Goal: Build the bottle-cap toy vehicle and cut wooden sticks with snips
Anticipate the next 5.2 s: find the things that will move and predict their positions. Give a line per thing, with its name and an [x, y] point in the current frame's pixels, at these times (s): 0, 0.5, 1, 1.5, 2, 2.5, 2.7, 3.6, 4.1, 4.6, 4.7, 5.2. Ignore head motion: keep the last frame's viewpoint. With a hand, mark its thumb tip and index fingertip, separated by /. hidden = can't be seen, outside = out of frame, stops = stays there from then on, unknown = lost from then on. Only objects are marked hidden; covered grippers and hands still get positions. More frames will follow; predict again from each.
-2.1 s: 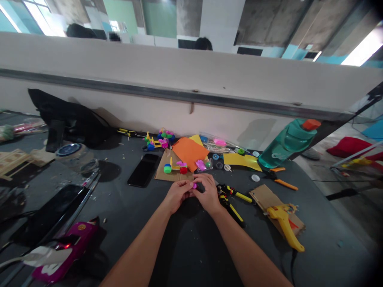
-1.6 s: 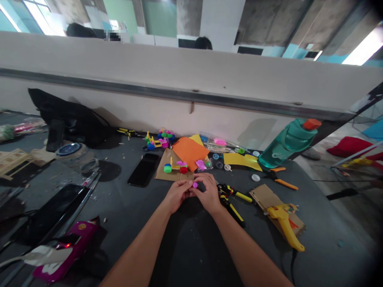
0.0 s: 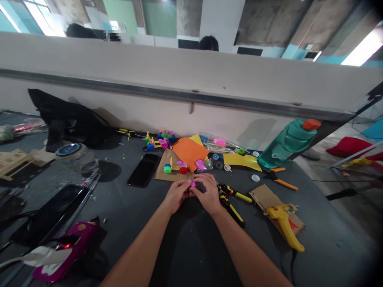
small magenta clay piece: [193, 184] [193, 184] [194, 185] [193, 184] [193, 184] [193, 185] [194, 185] [194, 185] [194, 185] [193, 183] [196, 182] [200, 177]
left hand: [192, 181]/[194, 184] [192, 181]/[194, 184] [193, 182]/[195, 185] [193, 181]/[194, 184] [193, 182]/[194, 184] [193, 181]/[194, 184] [193, 182]/[194, 185] [193, 182]/[194, 184] [193, 182]/[194, 185] [192, 180]/[193, 183] [191, 179]/[193, 182] [192, 183]/[192, 174]
right hand: [193, 186]/[193, 182] [192, 187]/[193, 181] [192, 187]/[193, 181] [193, 187]/[191, 180] [194, 186]/[192, 181] [192, 187]/[191, 181] [192, 187]/[192, 181] [192, 186]/[191, 182] [191, 188]/[191, 181] [195, 185]/[194, 181] [197, 183]/[196, 179] [202, 177]/[199, 176]

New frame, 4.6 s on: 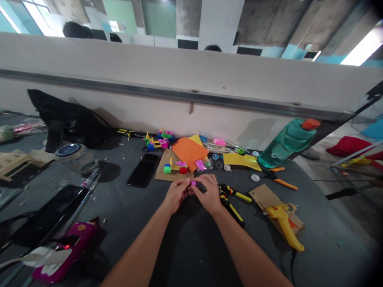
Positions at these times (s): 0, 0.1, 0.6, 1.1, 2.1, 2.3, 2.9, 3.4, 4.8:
small magenta clay piece: [193, 183] [196, 182] [200, 177] [194, 180] [186, 193] [184, 195] [178, 190] hidden [177, 190]
left hand: [191, 180]/[193, 183] [191, 179]/[192, 182] [191, 183]/[192, 174] [191, 183]/[195, 178] [183, 178]/[193, 180] [183, 178]/[192, 181] [175, 177]/[190, 174] stops
right hand: [194, 185]/[193, 181] [197, 183]/[195, 179] [201, 177]/[199, 176] [197, 183]/[194, 178] [187, 189]/[186, 189] [184, 192]/[183, 190] [180, 207]/[179, 183] [180, 208]/[175, 189] [180, 207]/[177, 187]

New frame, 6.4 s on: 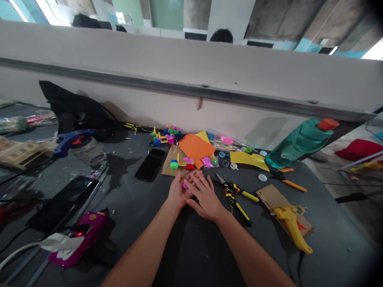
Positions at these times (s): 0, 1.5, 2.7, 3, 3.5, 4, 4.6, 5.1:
left hand: [182, 171]/[197, 170] [186, 172]/[202, 173] [188, 172]/[198, 178] stops
right hand: [187, 201]/[185, 182] [190, 191]/[190, 184] [190, 192]/[190, 187] [190, 191]/[191, 187] [192, 189]/[190, 185] [190, 191]/[192, 184] [192, 188]/[192, 185] [193, 188]/[192, 185]

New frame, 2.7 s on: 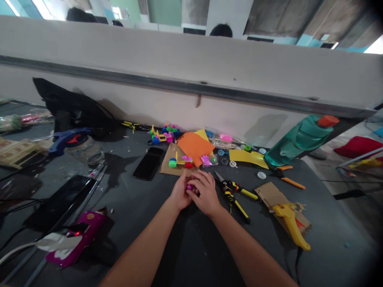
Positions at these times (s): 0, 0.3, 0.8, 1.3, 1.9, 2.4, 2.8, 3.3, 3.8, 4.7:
small magenta clay piece: [190, 187] [188, 187] [189, 186] [188, 186] [189, 185] [190, 185] [190, 185] [190, 184] [192, 183] [199, 180]
left hand: [187, 171]/[196, 176] [185, 171]/[197, 175] [186, 170]/[197, 174] [187, 171]/[197, 174] [187, 171]/[198, 174] [188, 171]/[198, 174] [187, 171]/[198, 174] [187, 170]/[199, 173] [188, 170]/[199, 174] [197, 177]/[201, 179]
right hand: [189, 191]/[188, 186] [188, 190]/[189, 186] [191, 188]/[189, 184] [189, 190]/[190, 183] [191, 187]/[190, 184] [191, 187]/[191, 184] [191, 187]/[191, 184] [190, 187]/[192, 183] [194, 185]/[193, 182] [198, 182]/[198, 176]

